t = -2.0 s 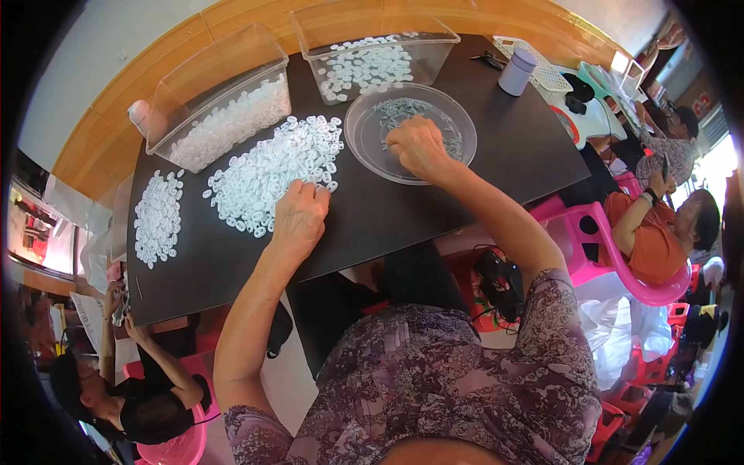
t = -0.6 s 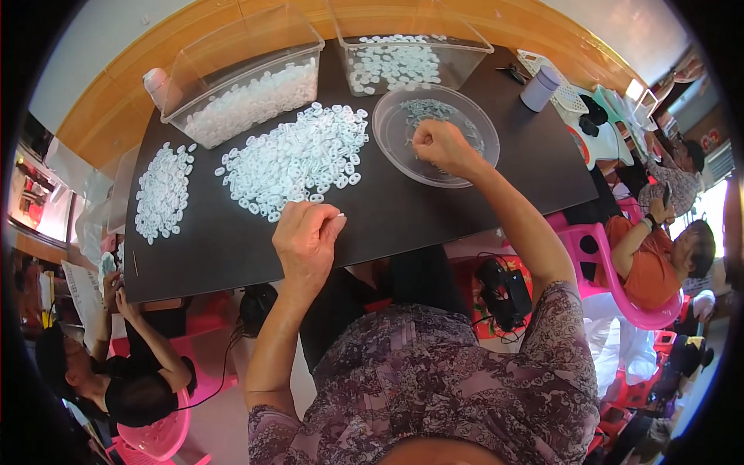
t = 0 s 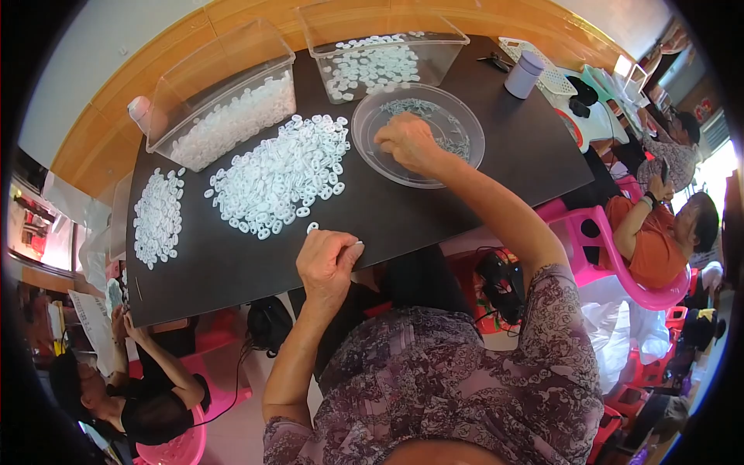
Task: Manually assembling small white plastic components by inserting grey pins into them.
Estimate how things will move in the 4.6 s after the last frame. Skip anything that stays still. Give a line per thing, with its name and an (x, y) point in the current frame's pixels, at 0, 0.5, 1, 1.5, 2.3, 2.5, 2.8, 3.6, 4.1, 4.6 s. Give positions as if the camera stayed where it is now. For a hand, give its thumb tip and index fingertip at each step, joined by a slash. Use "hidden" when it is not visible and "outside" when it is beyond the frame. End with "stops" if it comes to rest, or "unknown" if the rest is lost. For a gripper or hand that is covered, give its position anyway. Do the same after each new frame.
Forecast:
white oval two-hole plastic piece: (360, 242) (361, 243) (362, 243) (360, 243) (325, 242) (325, 245) (323, 249) (323, 254) (313, 254) (315, 259)
small grey pin: hidden hidden hidden hidden (338, 237) (333, 243) (331, 244) (328, 251) (325, 254) (323, 256)
left hand: (358, 243)/(350, 243) (362, 244)/(353, 244) (363, 244)/(354, 245) (359, 246)/(352, 245) (326, 242)/(327, 237) (323, 246)/(325, 239) (321, 251)/(321, 241) (323, 254)/(326, 254) (312, 257)/(314, 254) (315, 259)/(317, 258)
right hand: (384, 145)/(380, 143) (375, 148)/(376, 149) (381, 141)/(380, 139) (376, 149)/(378, 147) (346, 237)/(344, 231) (343, 242)/(341, 234) (339, 246)/(337, 239) (336, 251)/(333, 248) (331, 246)/(328, 243) (330, 257)/(328, 248)

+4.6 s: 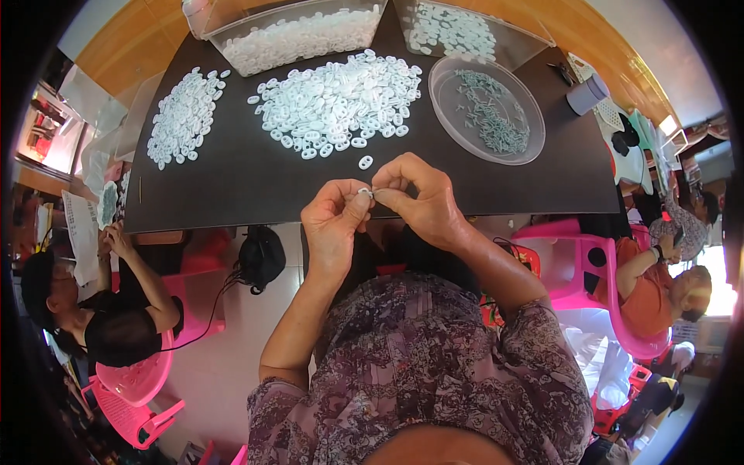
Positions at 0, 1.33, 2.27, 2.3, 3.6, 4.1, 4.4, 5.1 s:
white oval two-hole plastic piece: (364, 192) (364, 194) (363, 192) (363, 192) (343, 188) (341, 186) (351, 190) (357, 194)
small grey pin: (372, 192) (371, 194) hidden hidden (351, 187) (350, 185) (358, 186) (363, 191)
white oval two-hole plastic piece: (365, 162) (365, 162) (365, 162) (365, 162) (363, 162) (369, 170) (372, 177) (369, 182)
left hand: (366, 192)/(366, 192) (367, 195)/(368, 194) (365, 195)/(366, 195) (364, 195)/(365, 194) (342, 188)/(344, 182) (341, 188)/(344, 177) (351, 192)/(353, 180) (358, 196)/(357, 186)
right hand: (380, 194)/(380, 184) (381, 196)/(382, 187) (375, 196)/(376, 188) (375, 195)/(375, 187) (377, 158)/(367, 153) (373, 174)/(369, 164) (378, 176)/(372, 168) (375, 181)/(372, 173)

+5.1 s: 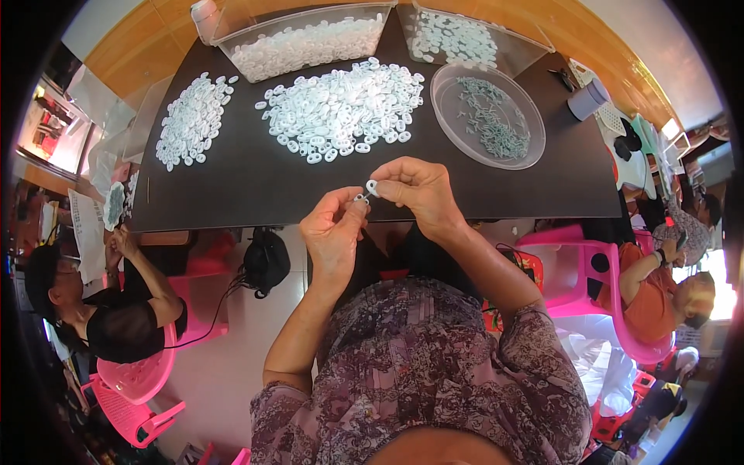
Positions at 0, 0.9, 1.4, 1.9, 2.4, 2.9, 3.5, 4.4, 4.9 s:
white oval two-hole plastic piece: (372, 187) (367, 193) (367, 194) (372, 195) (370, 197) (366, 198) (363, 203) stops
left hand: (361, 201)/(361, 190) (365, 199)/(363, 187) (361, 194)/(362, 184) (362, 193)/(363, 183) (363, 199)/(362, 185) (359, 205)/(356, 183) (357, 205)/(356, 188) (352, 209)/(352, 198) (348, 209)/(350, 195)
right hand: (379, 186)/(375, 179) (377, 194)/(373, 188) (374, 208)/(368, 188) (376, 204)/(376, 183) (374, 211)/(378, 190) (370, 211)/(372, 188) (375, 204)/(369, 189) (362, 218)/(365, 194) (359, 219)/(362, 194)

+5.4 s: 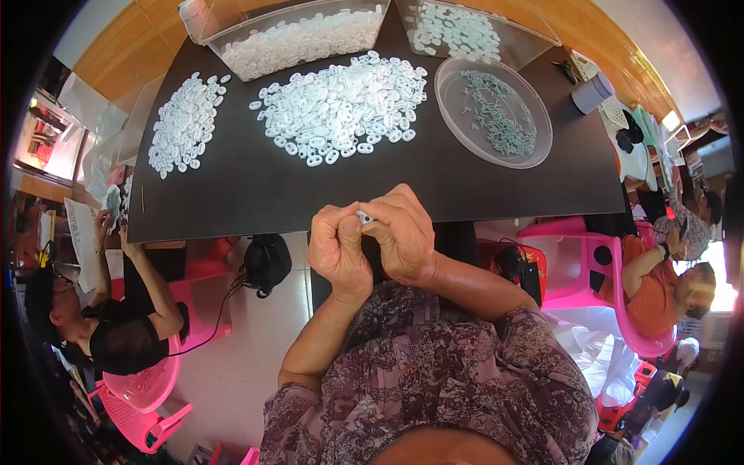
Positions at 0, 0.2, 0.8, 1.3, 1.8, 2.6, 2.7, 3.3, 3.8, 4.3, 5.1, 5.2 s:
white oval two-hole plastic piece: (364, 217) (361, 216) (436, 60) outside outside hidden hidden hidden hidden hidden hidden hidden
white oval two-hole plastic piece: (365, 217) (362, 214) (437, 60) outside outside hidden hidden hidden hidden hidden hidden hidden
white oval two-hole plastic piece: hidden hidden hidden hidden hidden hidden hidden hidden (356, 163) (358, 175) (357, 193) (358, 192)
left hand: (356, 217)/(353, 207) (350, 215)/(351, 206) (330, 157)/(339, 144) (329, 147)/(333, 131) (342, 148)/(351, 139) (336, 168)/(345, 157) (331, 171)/(342, 158) (334, 174)/(339, 158) (334, 180)/(333, 166) (350, 183)/(347, 166) (353, 192)/(356, 185) (355, 192)/(357, 186)
right hand: (365, 224)/(367, 207) (362, 224)/(366, 205) (475, 45)/(474, 32) outside outside (431, 70)/(429, 65) (418, 93)/(412, 88) (366, 157)/(362, 156) (365, 161)/(367, 160) (369, 173)/(366, 175) (373, 201)/(367, 188) (372, 201)/(369, 188)

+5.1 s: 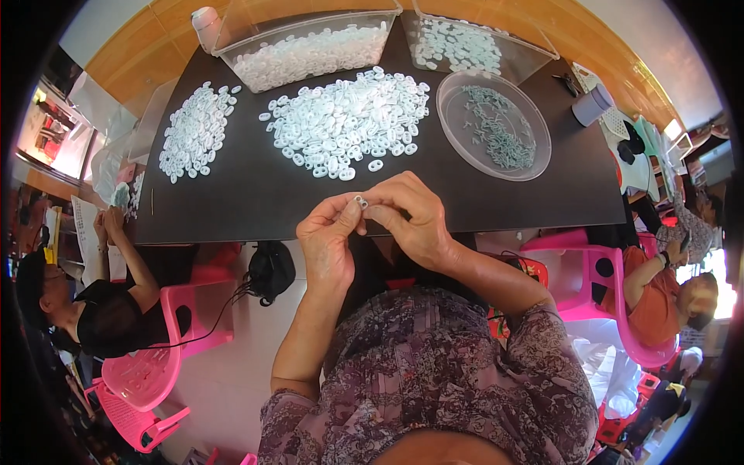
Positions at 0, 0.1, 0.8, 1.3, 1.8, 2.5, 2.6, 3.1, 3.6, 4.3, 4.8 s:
small grey pin: hidden hidden hidden hidden hidden (413, 183) (397, 193) (372, 207) (371, 209) (369, 212) (363, 210)
left hand: (356, 202)/(359, 195) (358, 202)/(360, 196) (360, 201)/(360, 201) (358, 202)/(361, 202) (358, 203)/(361, 202) (359, 202)/(363, 204) (359, 203)/(363, 205) (361, 209)/(365, 210) (362, 210)/(366, 211) (362, 213)/(365, 217) (356, 212)/(360, 212)
right hand: (375, 211)/(369, 198) (374, 211)/(372, 198) (489, 146)/(488, 139) (475, 143)/(478, 144) (477, 142)/(479, 144) (421, 184)/(421, 178) (406, 194)/(406, 186) (378, 210)/(379, 197) unknown

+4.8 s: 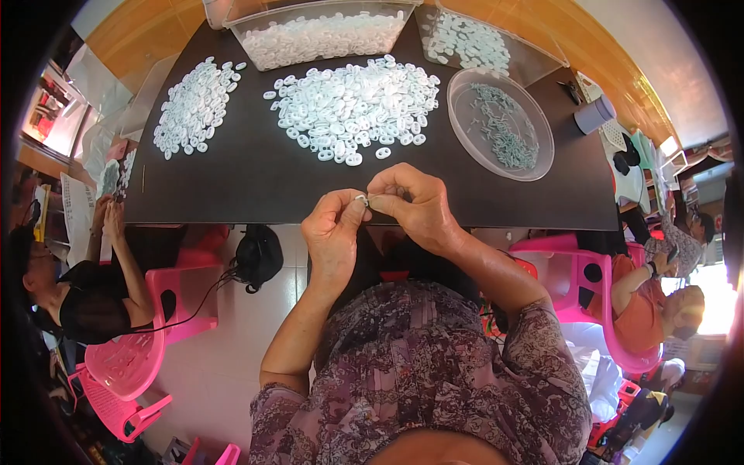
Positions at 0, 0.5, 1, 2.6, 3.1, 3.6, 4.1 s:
white oval two-hole plastic piece: (382, 152) (382, 152) (382, 152) (384, 160) (389, 171) (385, 179) (381, 187)
right hand: (375, 201)/(375, 192) (375, 202)/(375, 196) (373, 200)/(373, 199) (396, 163)/(388, 156) (392, 174)/(395, 164) (392, 179)/(382, 176) (386, 185)/(375, 179)

